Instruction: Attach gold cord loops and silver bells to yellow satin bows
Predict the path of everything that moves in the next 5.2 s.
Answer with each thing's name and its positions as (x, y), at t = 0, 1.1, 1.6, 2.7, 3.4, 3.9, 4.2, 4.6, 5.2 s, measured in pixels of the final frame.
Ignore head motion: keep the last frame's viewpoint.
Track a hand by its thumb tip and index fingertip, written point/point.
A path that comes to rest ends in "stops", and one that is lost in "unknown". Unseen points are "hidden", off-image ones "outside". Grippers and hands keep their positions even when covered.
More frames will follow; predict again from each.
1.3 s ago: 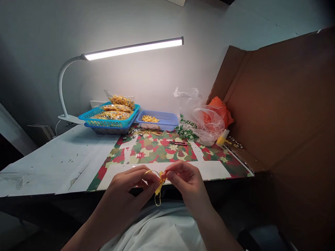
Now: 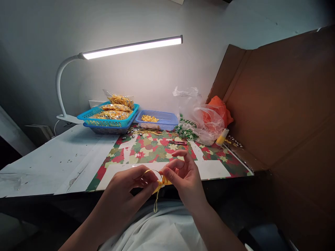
yellow satin bow with gold cord loop: (163, 183) (163, 191) (162, 189) (164, 180) (164, 182) (154, 170) (154, 171) stops
left hand: (156, 181)/(156, 188) (158, 183)/(154, 186) (157, 181)/(153, 184) (158, 178)/(154, 177) (157, 176)/(152, 177) (151, 167)/(146, 168) (151, 167)/(146, 169) (151, 167)/(146, 169) (153, 173)/(148, 171)
right hand: (163, 168)/(172, 156) (163, 174)/(172, 164) (163, 174)/(169, 164) (161, 180)/(164, 161) (156, 187)/(159, 166) (204, 170)/(199, 171) (165, 181)/(161, 182) (161, 189)/(158, 199) (152, 183)/(153, 181)

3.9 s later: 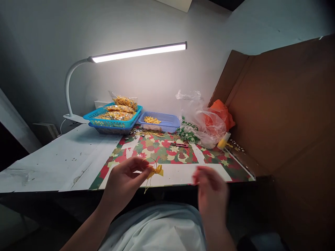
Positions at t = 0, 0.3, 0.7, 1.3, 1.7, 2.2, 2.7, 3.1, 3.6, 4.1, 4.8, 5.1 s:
yellow satin bow with gold cord loop: (157, 171) (157, 172) (157, 172) (159, 173) (160, 171) (158, 171) (159, 171) (160, 173) (159, 169) (165, 164) (171, 124) (169, 112)
left hand: (154, 167)/(149, 168) (153, 168)/(149, 170) (154, 168)/(149, 169) (155, 174)/(151, 172) (154, 176)/(149, 175) (155, 177)/(151, 177) (155, 178)/(150, 179) (155, 177)/(152, 178) (153, 171)/(146, 173) (162, 161)/(155, 159) (171, 122)/(169, 124) (169, 113)/(166, 116)
right hand: (206, 173)/(201, 174) (168, 182)/(163, 183) (164, 189)/(160, 199) (154, 183)/(156, 181) (157, 178)/(156, 180) (157, 176)/(156, 179) (159, 175)/(158, 180) (161, 179)/(159, 185) (157, 192)/(157, 197) (169, 156)/(167, 156) (170, 118)/(170, 121) (169, 105)/(169, 109)

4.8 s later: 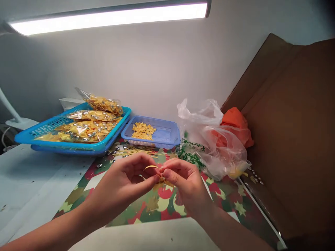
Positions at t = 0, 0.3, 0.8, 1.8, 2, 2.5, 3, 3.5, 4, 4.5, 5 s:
yellow satin bow with gold cord loop: (165, 181) (163, 143) (161, 141) (158, 142) (158, 142) (157, 143) (157, 145) (157, 143) (156, 140) (157, 144) (157, 145)
left hand: (165, 175)/(160, 174) (163, 142)/(159, 146) (162, 140)/(156, 142) (157, 143)/(151, 144) (157, 143)/(151, 145) (157, 143)/(153, 143) (155, 143)/(153, 146) (157, 143)/(158, 145) (156, 139)/(156, 141) (156, 134)/(155, 140) (157, 136)/(157, 141)
right hand: (163, 172)/(163, 172) (164, 130)/(164, 134) (161, 129)/(162, 135) (161, 145)/(158, 145) (162, 144)/(159, 146) (162, 144)/(161, 147) (162, 146)/(160, 149) (162, 144)/(161, 146) (158, 136)/(160, 136) (155, 141)/(155, 141) (155, 143)/(155, 145)

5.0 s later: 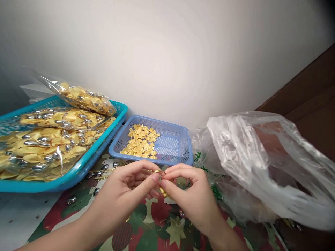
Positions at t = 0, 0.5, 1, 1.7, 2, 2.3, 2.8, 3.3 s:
yellow satin bow with gold cord loop: (163, 190) (168, 198) (166, 194) (165, 192) (161, 194) (158, 194) (161, 185) (160, 176)
left hand: (164, 174)/(164, 181) (161, 181)/(166, 184) (168, 181)/(164, 182) (165, 178)/(161, 183) (164, 174)/(160, 177) (161, 169)/(153, 169) (164, 183)/(160, 191) (157, 180)/(156, 185)
right hand: (160, 180)/(160, 184) (159, 182)/(167, 185) (158, 186)/(167, 167) (162, 184)/(162, 181) (157, 196)/(158, 190) (157, 187)/(161, 188) (161, 181)/(162, 182) (162, 178)/(165, 178)

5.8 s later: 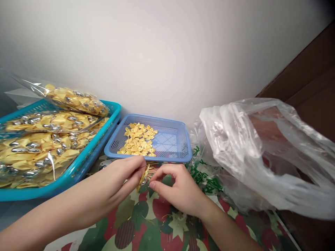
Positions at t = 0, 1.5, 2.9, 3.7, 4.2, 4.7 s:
yellow satin bow with gold cord loop: (143, 178) (151, 182) (153, 180) (155, 179) (160, 189) (144, 202)
thin gold wire tie: hidden (142, 172) (147, 172) (145, 171) (139, 158) (143, 164)
left hand: (144, 174)/(137, 186) (153, 172)/(143, 180) (157, 173)/(144, 185) (154, 172)/(136, 185) (149, 158)/(133, 171) (153, 166)/(126, 176)
right hand: (150, 183)/(150, 187) (162, 179)/(159, 182) (163, 181)/(166, 196) (161, 182)/(164, 168) (164, 178)/(163, 176) (153, 205)/(149, 214)

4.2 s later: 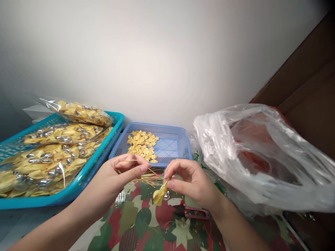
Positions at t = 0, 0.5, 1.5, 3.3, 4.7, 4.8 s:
yellow satin bow with gold cord loop: (161, 194) (147, 207) hidden (152, 227) (152, 199) (151, 198)
thin gold wire tie: (141, 164) (145, 170) (208, 194) hidden hidden hidden
left hand: (150, 164)/(136, 177) (153, 171)/(129, 182) unknown
right hand: (165, 183)/(164, 181) (156, 211)/(152, 219) (201, 197)/(201, 192) (159, 222)/(168, 215) (267, 199)/(262, 217) (259, 197)/(261, 217)

